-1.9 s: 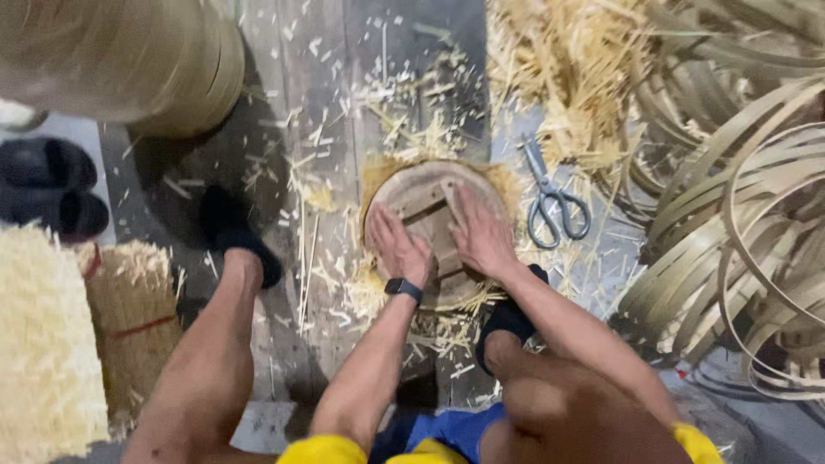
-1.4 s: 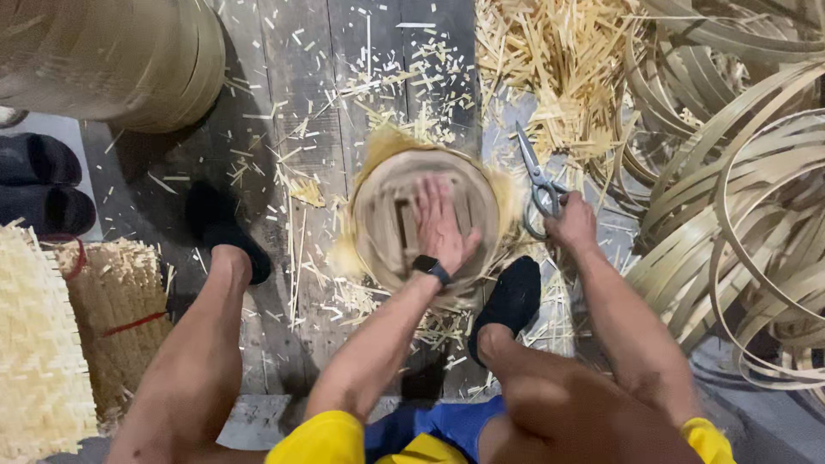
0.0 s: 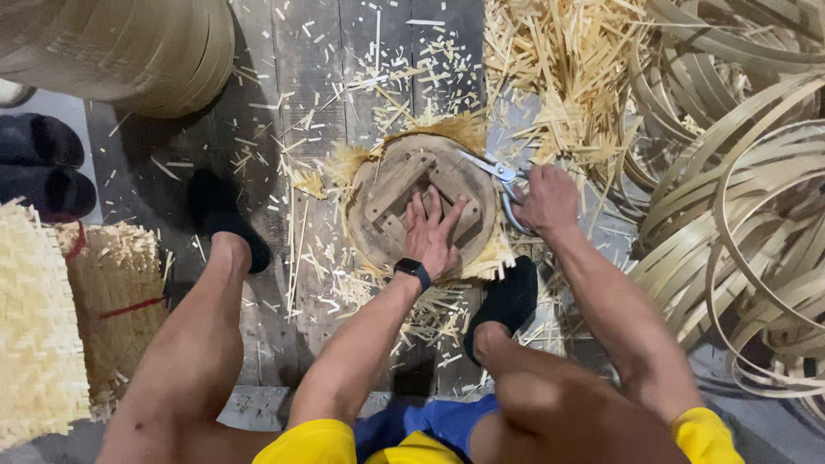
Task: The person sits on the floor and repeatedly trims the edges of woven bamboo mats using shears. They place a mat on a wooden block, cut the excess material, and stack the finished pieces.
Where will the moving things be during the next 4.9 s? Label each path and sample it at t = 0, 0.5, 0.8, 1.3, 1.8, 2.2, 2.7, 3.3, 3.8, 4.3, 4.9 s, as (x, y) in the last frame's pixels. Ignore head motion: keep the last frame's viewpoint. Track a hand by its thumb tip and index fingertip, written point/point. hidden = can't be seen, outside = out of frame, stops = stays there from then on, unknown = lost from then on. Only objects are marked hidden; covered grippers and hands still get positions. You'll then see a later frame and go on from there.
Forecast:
large metal shears: (507, 177) (519, 183) (509, 181) (497, 170) (495, 169) (494, 177) (486, 178) (487, 172) (496, 177) (502, 186) (503, 187)
round wooden mold block: (421, 206) (423, 212) (426, 213) (423, 208) (421, 212) (418, 219) (412, 222) stops
round woven bamboo tray with rim: (421, 204) (423, 212) (426, 213) (423, 208) (421, 212) (418, 219) (412, 222) stops
left hand: (449, 252)/(463, 199) (430, 265)/(467, 223) (424, 269)/(467, 233) (469, 260)/(444, 206) (443, 276)/(441, 216) (422, 280)/(438, 233) (459, 237)/(419, 188) (441, 259)/(433, 196) (424, 273)/(443, 211) (415, 269)/(437, 216) (447, 259)/(420, 211)
right hand: (520, 195)/(537, 183) (524, 202)/(540, 185) (518, 197)/(542, 174) (509, 187)/(533, 163) (504, 185)/(522, 163) (503, 193)/(525, 165) (496, 195)/(514, 171) (507, 189)/(514, 171) (507, 195)/(519, 176) (512, 196)/(523, 183) (523, 201)/(531, 196)

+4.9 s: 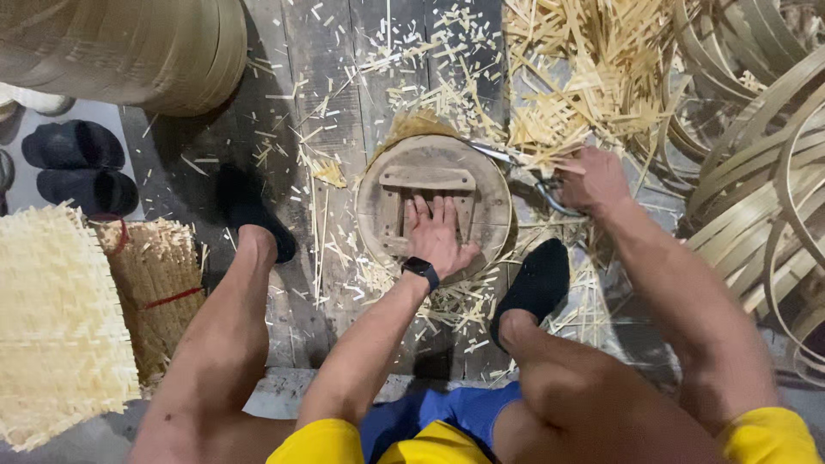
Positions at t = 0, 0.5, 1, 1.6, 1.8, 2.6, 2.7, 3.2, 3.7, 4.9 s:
large metal shears: (531, 169) (531, 168) (534, 169) (514, 162) (514, 166) (595, 136) stops
round wooden mold block: (433, 209) (436, 215) (436, 215) (437, 217) (435, 220) (441, 226) (442, 229) (437, 221) (452, 194) (471, 161)
round woven bamboo tray with rim: (433, 209) (436, 215) (436, 215) (437, 217) (435, 220) (441, 226) (442, 229) (437, 221) (452, 194) (455, 146)
left hand: (474, 246)/(444, 198) (456, 264)/(450, 208) (435, 276)/(456, 220) (424, 256)/(457, 233) (424, 256)/(458, 232) (455, 160)/(453, 150) (453, 161)/(451, 150) (389, 173)/(383, 179) (379, 202)/(369, 208) (398, 216)/(386, 188)
right hand: (557, 181)/(566, 175) (552, 170)/(559, 159) (547, 180)/(558, 164) (526, 179)/(556, 176) (536, 178)/(551, 170) (501, 214)/(510, 212) (501, 214)/(510, 215) (503, 234)/(512, 229) (524, 204)/(531, 191) (507, 141)/(472, 142)

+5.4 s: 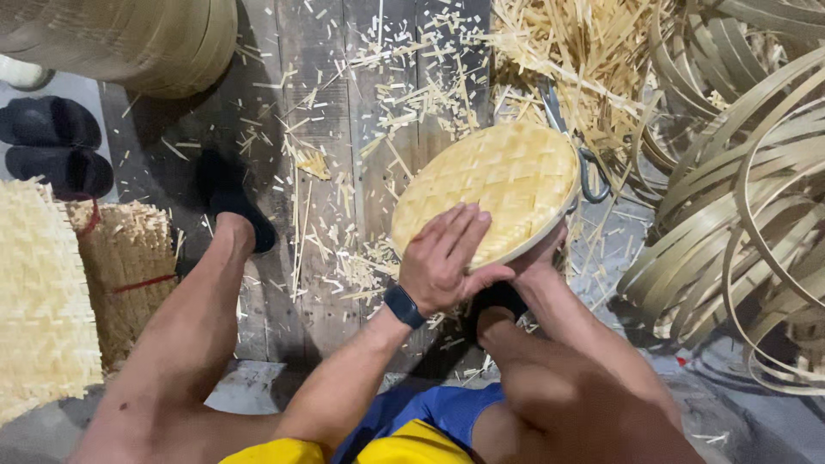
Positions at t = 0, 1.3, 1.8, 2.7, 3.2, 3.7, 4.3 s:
round wooden mold block: (496, 213) hidden (404, 158) stops
round woven bamboo tray with rim: (486, 197) (407, 165) outside outside outside outside outside
left hand: (507, 268)/(483, 212) (482, 195)/(464, 174) (245, 112)/(267, 91) outside outside outside outside
right hand: (561, 205)/(519, 180) (501, 237)/(502, 239) (499, 226)/(501, 232) (492, 221)/(495, 225) (492, 220)/(491, 217) (496, 210)/(498, 208) (496, 213)/(499, 210)

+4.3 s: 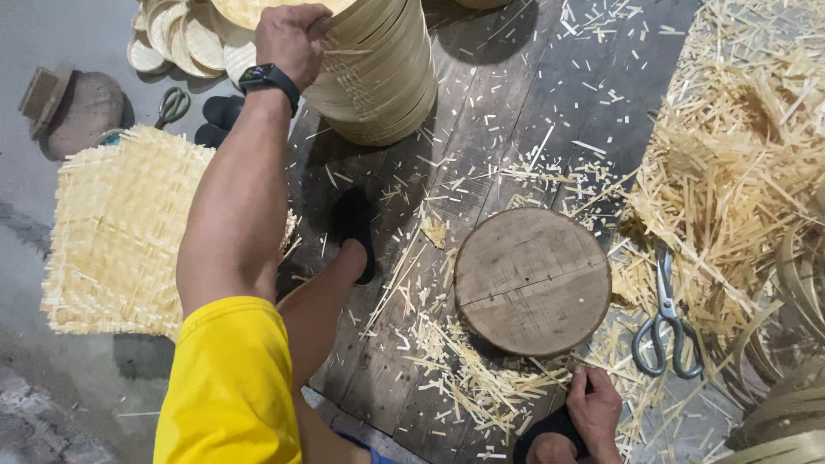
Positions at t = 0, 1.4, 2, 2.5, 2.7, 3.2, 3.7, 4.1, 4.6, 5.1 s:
square woven bamboo mat: (144, 235) (158, 224) (365, 210) (525, 313) (520, 315) (532, 312) (536, 311) (531, 320) (540, 301) (540, 301)
thin bamboo hoop: hidden hidden hidden hidden hidden hidden hidden hidden outside (702, 383)
left hand: (323, 21)/(328, 13) (244, 256)/(206, 240) (331, 312)/(335, 301) (449, 302)/(432, 285) (444, 291)/(435, 289) (450, 294)/(442, 295) (460, 307)/(457, 302) (453, 299)/(442, 293) (463, 263)/(435, 239) (553, 253)/(585, 279)
right hand: (578, 370)/(579, 369) (577, 372)/(575, 371) (584, 364)/(582, 374) (587, 351)/(591, 350) (588, 354)/(595, 356) (509, 357)/(523, 321) (508, 361)/(522, 324) (554, 362)/(577, 330) outside outside

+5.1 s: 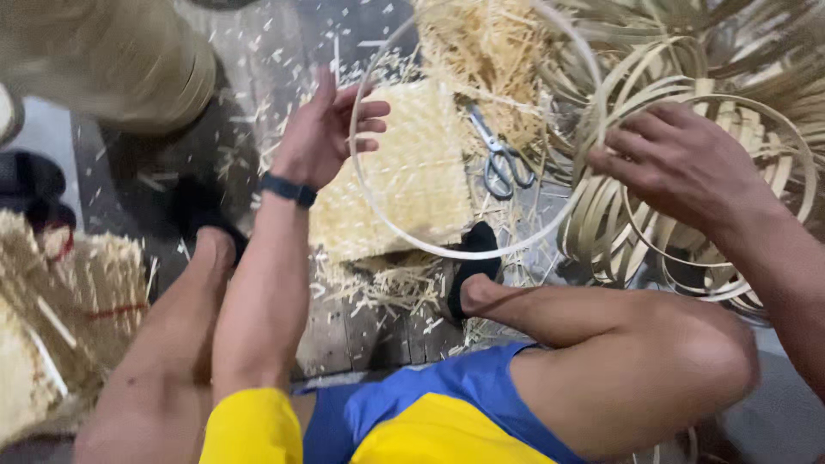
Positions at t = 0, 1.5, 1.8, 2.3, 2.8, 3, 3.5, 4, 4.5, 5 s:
thin bamboo hoop: (477, 122) (384, 134) (386, 155) (401, 187) (390, 141) (378, 133) (395, 197) (401, 203) (409, 212) (385, 153)
left hand: (324, 78)/(369, 94) (234, 99)/(273, 115) (260, 127)/(265, 152) (288, 133)/(291, 155) (260, 139)/(295, 155) (259, 143)/(282, 156) (290, 148)/(316, 165) (322, 148)/(319, 173) (329, 148)/(338, 173) (281, 164)/(291, 183)
right hand: (620, 165)/(598, 149) (488, 66)/(465, 58) (462, 97)/(452, 90) (466, 83)/(473, 116) (495, 86)/(474, 106) (484, 101)/(470, 96) (453, 130)/(447, 117) (451, 136)/(444, 128) (450, 139)/(444, 133) (472, 101)/(458, 122)

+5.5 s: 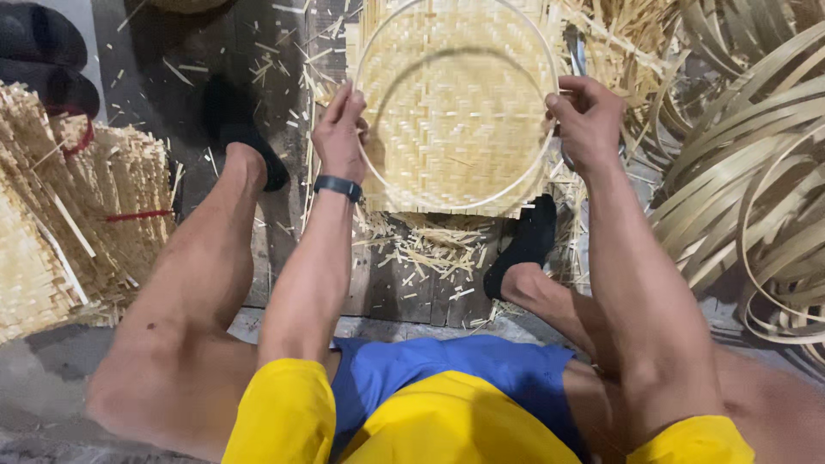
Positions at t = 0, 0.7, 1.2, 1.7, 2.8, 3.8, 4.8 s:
square woven bamboo mat: (452, 106) (452, 106) (452, 106) (452, 106) (451, 110) (452, 135) (461, 142)
thin bamboo hoop: (456, 101) (453, 118) (455, 116) (451, 116) (453, 133) (450, 145) (461, 147)
left hand: (358, 100)/(348, 85) (373, 131)/(365, 118) (373, 131)/(365, 119) (371, 129)/(364, 115) (450, 46)/(450, 36) (447, 43)/(433, 68) (377, 92)/(382, 127)
right hand: (548, 98)/(554, 81) (534, 114)/(544, 106) (536, 114)/(543, 111) (533, 112)/(539, 107) (417, 215)/(416, 165) (509, 68)/(506, 100) (387, 74)/(424, 82)

